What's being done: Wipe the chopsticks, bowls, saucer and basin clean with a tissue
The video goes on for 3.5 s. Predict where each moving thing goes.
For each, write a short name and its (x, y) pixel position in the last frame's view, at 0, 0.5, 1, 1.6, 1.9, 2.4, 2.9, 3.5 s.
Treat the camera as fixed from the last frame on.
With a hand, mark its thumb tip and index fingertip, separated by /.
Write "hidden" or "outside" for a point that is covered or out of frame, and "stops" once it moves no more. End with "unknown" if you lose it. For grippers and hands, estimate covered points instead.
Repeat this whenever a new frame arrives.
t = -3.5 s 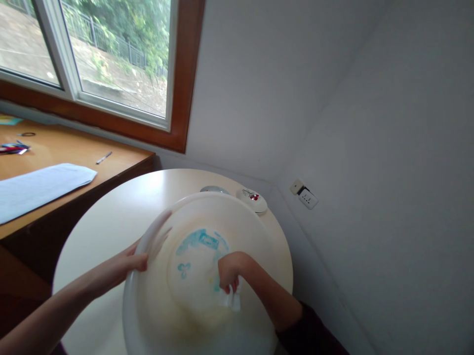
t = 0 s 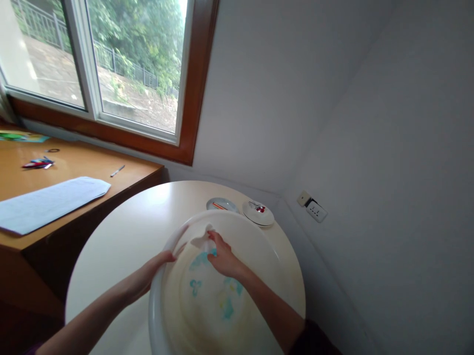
white plastic basin with blue print: (215, 286) (217, 281) (214, 273) (208, 270) (199, 268) (196, 267) (199, 262) (205, 265)
white tissue: (204, 240) (221, 231) (229, 225) (231, 225) (227, 245) (226, 260) (194, 318) (186, 221)
left hand: (181, 253)/(196, 251) (181, 255)/(196, 246) (179, 251)/(190, 218) (173, 251)/(189, 215) (165, 250)/(182, 216) (162, 249)/(178, 218) (167, 243)/(176, 213) (173, 249)/(185, 214)
right hand: (210, 257)/(207, 232) (226, 242)/(228, 226) (234, 239)/(234, 220) (216, 241)/(211, 223) (236, 244)/(226, 229) (233, 263)/(227, 247) (209, 344)/(204, 337) (187, 214)/(184, 211)

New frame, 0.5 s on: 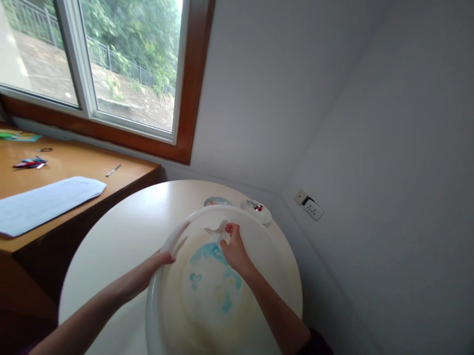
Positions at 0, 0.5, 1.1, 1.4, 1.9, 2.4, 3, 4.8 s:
white plastic basin with blue print: (214, 281) (211, 273) (204, 270) (196, 268) (193, 267) (196, 262) (202, 265) (204, 273)
white tissue: (218, 231) (226, 224) (228, 225) (225, 245) (224, 260) (191, 318) (182, 221) (228, 231)
left hand: (178, 255)/(193, 246) (175, 252)/(187, 218) (169, 252)/(185, 214) (161, 250)/(178, 215) (157, 250)/(174, 218) (163, 243)/(172, 213) (169, 250)/(181, 214) (158, 254)/(173, 233)
right hand: (224, 241)/(226, 226) (231, 239)/(232, 219) (214, 240)/(208, 222) (234, 243)/(224, 228) (231, 263)/(225, 246) (206, 343)/(202, 337) (184, 213)/(181, 210) (239, 240)/(226, 227)

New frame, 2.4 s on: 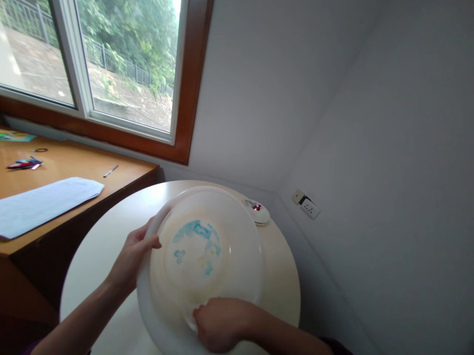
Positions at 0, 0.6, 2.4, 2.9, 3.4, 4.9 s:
white plastic basin with blue print: (198, 260) (204, 263) (205, 271) (205, 277) (204, 278) (185, 270)
white tissue: (193, 317) (184, 221) (227, 231) (202, 222) (206, 224) (229, 282)
left hand: (165, 242)/(173, 213) (172, 249)/(183, 214) (159, 254)/(174, 233) (159, 257)/(173, 232) (159, 258)/(173, 233) (139, 247)/(149, 223)
right hand: (208, 340)/(203, 334) (185, 213)/(182, 210) (238, 239)/(225, 226) (212, 234)/(202, 220) (217, 234)/(205, 221) (231, 280)/(235, 286)

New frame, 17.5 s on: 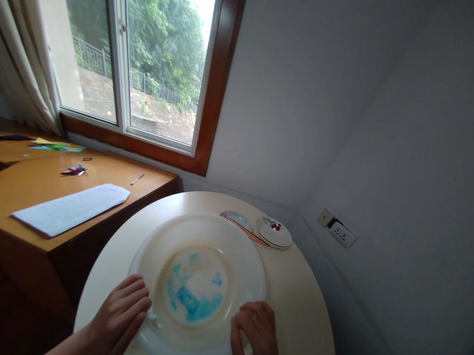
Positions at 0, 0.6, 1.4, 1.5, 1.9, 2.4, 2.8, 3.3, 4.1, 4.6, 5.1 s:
white plastic basin with blue print: (196, 283) (196, 285) (195, 288) (195, 287) (196, 290) (193, 286) (191, 292) (191, 289) (191, 290) (190, 292) (188, 288)
white tissue: (152, 317) (151, 318) (147, 317) (149, 316) (144, 324) (151, 330) (138, 328) (144, 327) (152, 249) (169, 231) (199, 220)
left hand: (141, 311)/(151, 317) (139, 313)/(146, 320) (138, 312)/(147, 316) (138, 313)/(147, 317) (132, 316)/(143, 320) (140, 322)/(146, 330) (123, 321)/(138, 317) (132, 317)/(143, 319) (142, 253)/(157, 241) (164, 231)/(175, 217) (198, 217)/(204, 213)
right hand: (237, 321)/(232, 336) (218, 330)/(215, 352) (216, 339)/outside (218, 335)/outside (255, 313)/(255, 331) (223, 340)/outside (249, 311)/(255, 330) (223, 347)/outside (236, 334)/(231, 354) (236, 334)/(232, 354) (235, 336)/(233, 351)

